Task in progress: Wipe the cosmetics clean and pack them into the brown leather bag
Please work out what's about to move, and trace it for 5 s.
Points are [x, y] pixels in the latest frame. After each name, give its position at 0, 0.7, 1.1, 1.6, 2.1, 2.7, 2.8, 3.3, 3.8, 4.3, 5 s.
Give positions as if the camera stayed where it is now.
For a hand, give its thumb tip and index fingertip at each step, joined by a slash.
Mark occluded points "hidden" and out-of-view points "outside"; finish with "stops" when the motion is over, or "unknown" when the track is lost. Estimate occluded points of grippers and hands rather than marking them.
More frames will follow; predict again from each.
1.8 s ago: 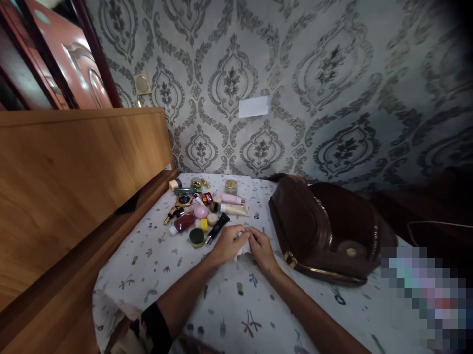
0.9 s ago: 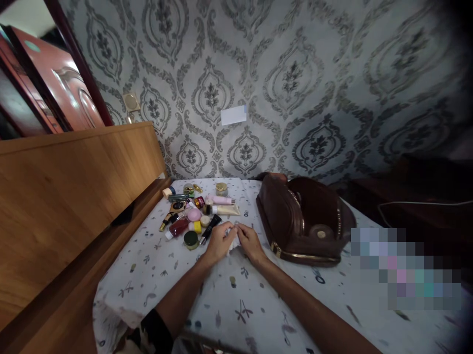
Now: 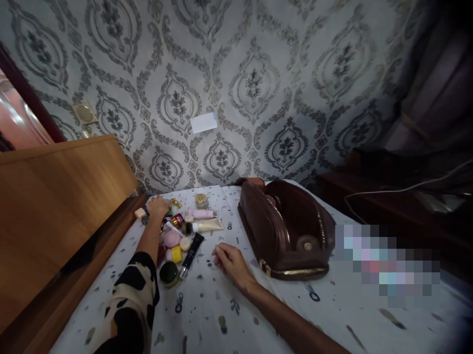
white wipe: hidden hidden [188, 225] [201, 261] [204, 276] [208, 282] [206, 270] [208, 263] [211, 277] [203, 279] [210, 271]
rounded frosted jar with gold lid: [168, 205] [166, 197] [199, 224] [223, 256] [214, 283] [217, 262] [218, 260] [219, 260] [221, 271] [215, 269] [220, 264]
left hand: [171, 201]/[160, 200] [172, 197]/[164, 196] [202, 231]/[198, 218] [192, 240]/[205, 244] [208, 253]/[218, 252] [207, 252]/[215, 242] [214, 259]/[213, 239] [219, 272]/[213, 242] [227, 285]/[227, 254] [202, 252]/[217, 255] [227, 277]/[215, 246]
right hand: [214, 246]/[213, 258] [213, 247]/[212, 259] [217, 239]/[213, 243] [229, 241]/[220, 247] [213, 270]/[207, 265] [224, 254]/[217, 247] [223, 255]/[218, 247] [216, 264]/[216, 242] [216, 270]/[215, 255] [227, 248]/[204, 265] [227, 249]/[206, 271]

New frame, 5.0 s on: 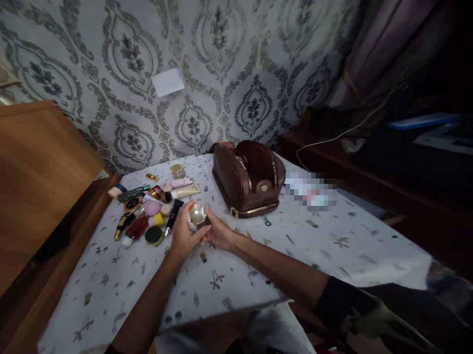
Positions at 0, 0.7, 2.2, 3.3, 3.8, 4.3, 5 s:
white wipe: [190, 222] [184, 221] hidden [189, 213] [186, 213] [185, 212] [178, 212]
rounded frosted jar with gold lid: [198, 215] [196, 223] [198, 218] [201, 212] [196, 212] [196, 209] [187, 209]
left hand: [205, 223]/[193, 202] [189, 216]/[190, 207] [193, 213]/[189, 206] [195, 214]/[192, 201] [196, 217]/[185, 197] [194, 214]/[188, 199] [192, 214]/[181, 197]
right hand: [204, 204]/[187, 224] [200, 203]/[184, 223] [204, 200]/[191, 209] [206, 199]/[194, 205] stops

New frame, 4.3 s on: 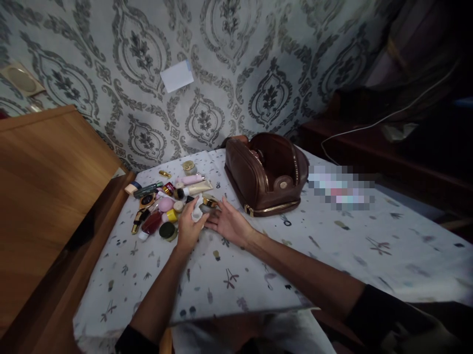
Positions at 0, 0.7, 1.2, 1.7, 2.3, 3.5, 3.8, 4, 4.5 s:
white wipe: [197, 209] [191, 210] [195, 210] [186, 207] [194, 208] [198, 216] [200, 216] [191, 212] [192, 214]
rounded frosted jar with gold lid: [208, 207] [200, 207] [207, 207] [196, 205] [205, 206] [209, 204] [209, 205] [206, 211] [205, 209]
left hand: [206, 212]/[200, 197] [204, 212]/[193, 195] [201, 209]/[199, 197] [201, 209]/[191, 195] [200, 208]/[197, 197] [205, 210]/[199, 214] [206, 211]/[201, 213] [202, 209]/[197, 197] [201, 210]/[200, 200]
right hand: [219, 197]/[210, 202] [218, 197]/[208, 202] [218, 197]/[211, 202] [216, 199]/[206, 202] [215, 201]/[206, 202] [213, 203]/[211, 204] [213, 204]/[214, 203] [209, 210]/[209, 201] [205, 216]/[206, 202]

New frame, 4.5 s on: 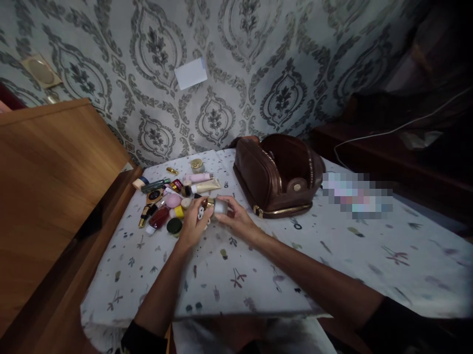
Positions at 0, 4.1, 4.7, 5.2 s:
white wipe: [201, 211] [231, 236] [227, 232] [207, 197]
rounded frosted jar with gold lid: [214, 206] hidden [272, 164] [272, 164]
left hand: [211, 207]/[210, 198] [238, 232]/[241, 230] [239, 227]/[240, 230] [213, 191]/[214, 194]

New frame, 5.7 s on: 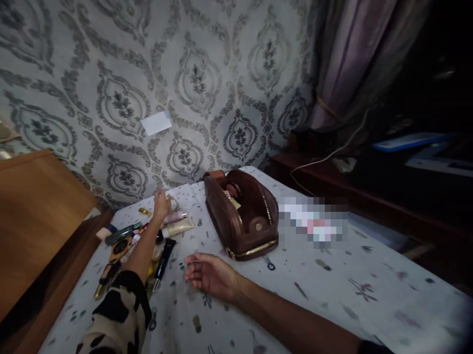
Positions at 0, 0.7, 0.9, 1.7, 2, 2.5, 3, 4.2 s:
white wipe: [177, 230] [181, 212] [199, 264] [184, 293] [177, 277] [190, 283] [188, 275] [172, 311]
cylindrical frosted jar with gold lid: [171, 204] [181, 202] [201, 245] [190, 270] [185, 281] [194, 257] [196, 254] [186, 276]
left hand: [168, 196]/[169, 191] [179, 199]/[180, 194] [200, 245]/[201, 231] [173, 263]/[185, 259] [165, 257]/[172, 254] [196, 274]/[181, 244] [186, 265]/[185, 244] [168, 261]/[183, 249]
right hand: [192, 255]/[186, 262] [204, 234]/[193, 243] [205, 233]/[194, 244] [184, 273]/[184, 263] [186, 270]/[180, 263] [191, 262]/[198, 244] [190, 271]/[193, 241] [182, 285]/[183, 272]

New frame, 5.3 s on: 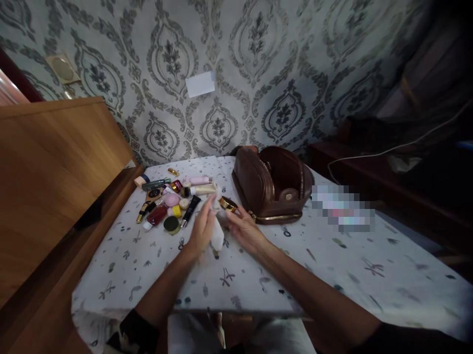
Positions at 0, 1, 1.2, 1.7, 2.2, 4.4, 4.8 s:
white wipe: [217, 233] [212, 238] [211, 237] [216, 241] [214, 244] hidden [215, 238]
cylindrical frosted jar with gold lid: [226, 209] [218, 212] [219, 216] [223, 216] [227, 217] [287, 156] [289, 165]
left hand: [213, 209]/[216, 195] [203, 201]/[219, 203] [202, 201]/[214, 203] [228, 224]/[220, 208] [219, 226]/[216, 218] unknown
right hand: [227, 211]/[227, 204] [218, 224]/[224, 204] [214, 227]/[220, 206] [222, 214]/[229, 218] [230, 211]/[231, 214] [287, 159]/[293, 148] [290, 167]/[295, 157]

